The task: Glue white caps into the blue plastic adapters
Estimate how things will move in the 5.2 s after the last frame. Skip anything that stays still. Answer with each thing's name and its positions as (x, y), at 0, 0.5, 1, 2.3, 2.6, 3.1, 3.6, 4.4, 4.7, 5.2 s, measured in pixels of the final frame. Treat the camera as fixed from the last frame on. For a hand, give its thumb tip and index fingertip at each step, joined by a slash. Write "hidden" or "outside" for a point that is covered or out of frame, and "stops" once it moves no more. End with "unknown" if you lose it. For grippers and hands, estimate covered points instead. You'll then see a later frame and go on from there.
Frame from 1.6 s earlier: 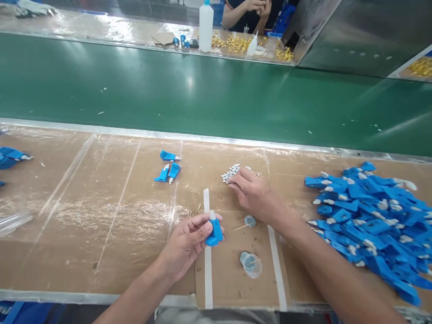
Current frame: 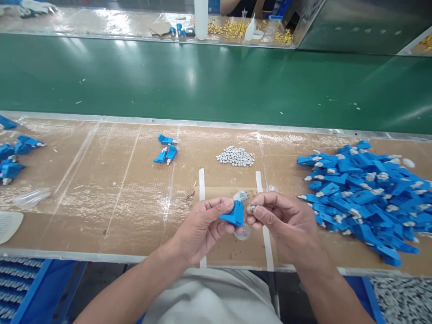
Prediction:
blue plastic adapter: (234, 214) (235, 229) (234, 224) (208, 214) (147, 142) (155, 140) (156, 141) stops
blue plastic adapter: hidden hidden hidden hidden hidden (305, 150) (307, 146) (273, 214) (227, 203) (202, 205)
small white cap: (253, 209) (243, 218) (244, 215) hidden hidden hidden hidden hidden hidden hidden
left hand: (234, 200)/(242, 213) (235, 216)/(240, 227) (238, 208)/(235, 222) (195, 195)/(200, 198) (132, 127)/(135, 138) (167, 137)/(166, 134) unknown
right hand: (254, 209)/(250, 210) (249, 220)/(245, 227) (245, 225)/(247, 198) (278, 244)/(259, 220) (264, 233)/(256, 225) (312, 158)/(305, 148) (306, 149)/(300, 145) (276, 222)/(271, 204) (263, 221)/(260, 196) (246, 225)/(246, 228)

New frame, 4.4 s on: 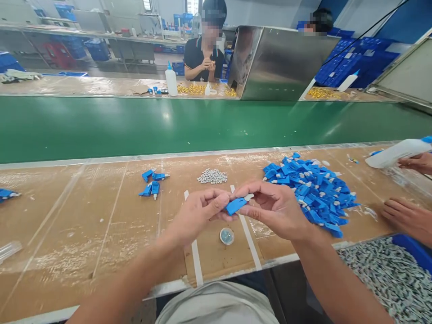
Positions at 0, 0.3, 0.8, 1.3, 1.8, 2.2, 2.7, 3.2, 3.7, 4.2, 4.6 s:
blue plastic adapter: (237, 205) (210, 209) (192, 218) (200, 225) (216, 232) (216, 234) (215, 235) (214, 239) (206, 235) (194, 227) (188, 220)
thin wooden glue stick: hidden hidden (232, 233) (233, 234) (237, 223) (229, 223) (228, 223) (228, 229) (236, 234) hidden hidden
left hand: (234, 200)/(238, 202) (208, 205)/(217, 204) (190, 217)/(197, 210) (199, 221)/(203, 218) (218, 227)/(224, 227) (220, 229)/(228, 228) (220, 229)/(227, 229) (218, 232)/(225, 231) (207, 230)/(213, 228) (196, 226)/(204, 224) (197, 223)/(206, 229)
right hand: (239, 209)/(234, 198) (238, 219)/(234, 202) (231, 230)/(232, 235) (234, 233)/(236, 240) (244, 217)/(243, 221) (236, 220)/(235, 223) (234, 221)/(233, 224) (230, 229)/(227, 232) (238, 230)/(239, 235) (218, 184)/(216, 187) (215, 184)/(214, 188)

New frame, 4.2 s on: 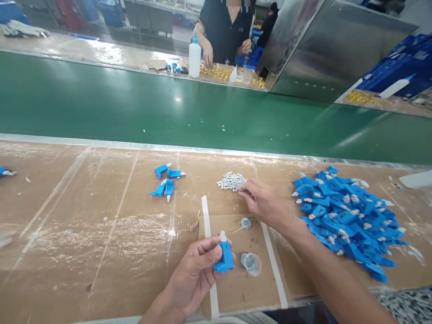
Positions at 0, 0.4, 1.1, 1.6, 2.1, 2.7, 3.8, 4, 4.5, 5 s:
blue plastic adapter: (225, 257) (227, 259) (236, 260) (244, 265) (244, 264) (248, 267) (152, 173) stops
blue plastic adapter: hidden hidden hidden hidden hidden hidden (307, 181) (302, 185) (304, 185) (227, 235)
small white cap: hidden hidden (256, 242) (259, 259) (251, 259) (256, 263) hidden hidden hidden hidden
left hand: (223, 250)/(230, 245) (226, 248)/(234, 254) (235, 255)/(246, 247) (248, 265)/(256, 257) (247, 268)/(253, 255) (254, 270)/(263, 260) (146, 167)/(134, 168) (155, 183)/(146, 173) (240, 248)/(240, 226) (232, 237)/(233, 232)
right hand: (244, 193)/(241, 195) (239, 191)/(236, 195) (257, 243)/(254, 243) (261, 261)/(257, 261) (252, 260)/(251, 265) (258, 267)/(244, 239) (308, 184)/(301, 173) (311, 190)/(295, 183) (300, 190)/(293, 184) (275, 259)/(270, 235)

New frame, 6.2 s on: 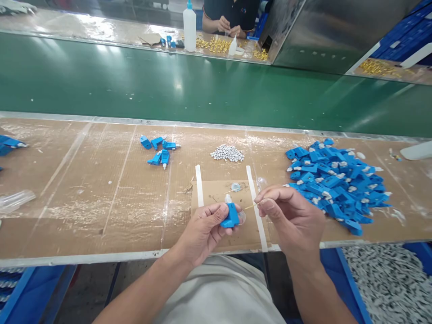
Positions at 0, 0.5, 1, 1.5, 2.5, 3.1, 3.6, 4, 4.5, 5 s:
blue plastic adapter: (230, 215) (232, 218) (231, 217) (223, 215) (208, 206) (212, 198) (225, 203) (225, 200) (222, 199) (235, 204)
thin wooden glue stick: (254, 205) (246, 205) (243, 209) (243, 213) hidden hidden hidden hidden hidden hidden
small white cap: hidden hidden hidden hidden hidden (232, 173) (233, 191) (231, 191) (236, 192) (242, 194)
left hand: (230, 204)/(241, 211) (232, 207)/(242, 218) (231, 207)/(240, 218) (222, 206)/(233, 210) (206, 195)/(217, 200) (209, 186)/(221, 190) (224, 191)/(230, 195) (223, 192)/(229, 192) (224, 191)/(225, 194) (236, 190)/(232, 202)
right hand: (263, 200)/(263, 205) (252, 204)/(252, 208) (250, 207)/(251, 209) (244, 214)/(245, 217) (224, 161)/(225, 164) (232, 169)/(235, 179) (236, 188)/(236, 199) (234, 190)/(232, 198) (230, 190)/(232, 198) (244, 194)/(229, 188)

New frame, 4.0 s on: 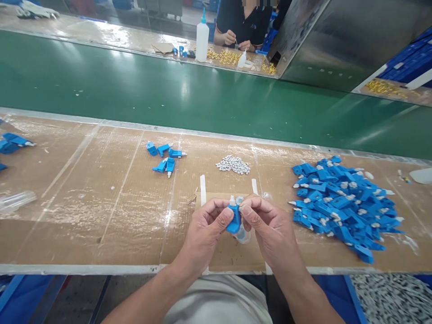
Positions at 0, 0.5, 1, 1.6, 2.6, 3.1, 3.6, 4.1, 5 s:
blue plastic adapter: (234, 218) (231, 216) (245, 222) (243, 220) (234, 215) (183, 174) (152, 149) (155, 153) (155, 153)
blue plastic adapter: hidden hidden hidden hidden hidden hidden (312, 163) (302, 164) (230, 199)
small white cap: (240, 208) (246, 211) (254, 214) (251, 215) hidden hidden hidden hidden hidden
left hand: (232, 209)/(237, 209) (234, 209)/(233, 211) (249, 211)/(242, 223) (244, 212)/(246, 222) (240, 208)/(242, 218) unknown
right hand: (244, 208)/(241, 216) (239, 208)/(240, 216) (256, 214)/(238, 205) (256, 210)/(236, 203) (247, 212)/(238, 221) (270, 192)/(261, 181) (282, 188)/(276, 187) (299, 163)/(303, 162) (263, 209)/(259, 197)

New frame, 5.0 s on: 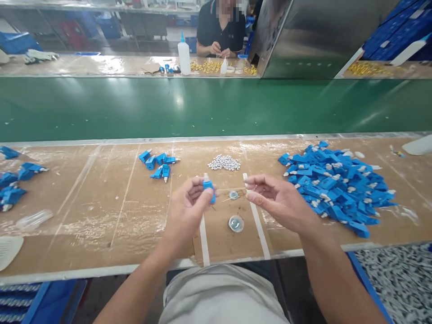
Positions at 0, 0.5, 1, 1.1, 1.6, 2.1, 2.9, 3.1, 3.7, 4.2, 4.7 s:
blue plastic adapter: (209, 190) (201, 203) (206, 207) (212, 212) (228, 220) (226, 221) (221, 220) (212, 214) (192, 189) (185, 189) (185, 191)
thin wooden glue stick: hidden (238, 220) (242, 221) (244, 220) (244, 211) (238, 212) (239, 212) (242, 215) hidden hidden hidden
left hand: (217, 190)/(213, 184) (205, 199)/(206, 196) (206, 201)/(212, 204) (212, 205)/(219, 210) (230, 212)/(241, 219) (227, 213)/(239, 219) (224, 212)/(234, 220) (216, 207)/(225, 213) (194, 188)/(200, 195) (190, 188)/(197, 195) (189, 189)/(194, 197)
right hand: (244, 197)/(243, 188) (234, 216)/(230, 217) (244, 219)/(244, 226) (248, 214)/(248, 221) (253, 209)/(252, 211) (246, 210)/(244, 210) (250, 212)/(248, 211) (246, 216)/(243, 216) (219, 169)/(217, 172) (218, 173)/(215, 175) (216, 173)/(216, 180)

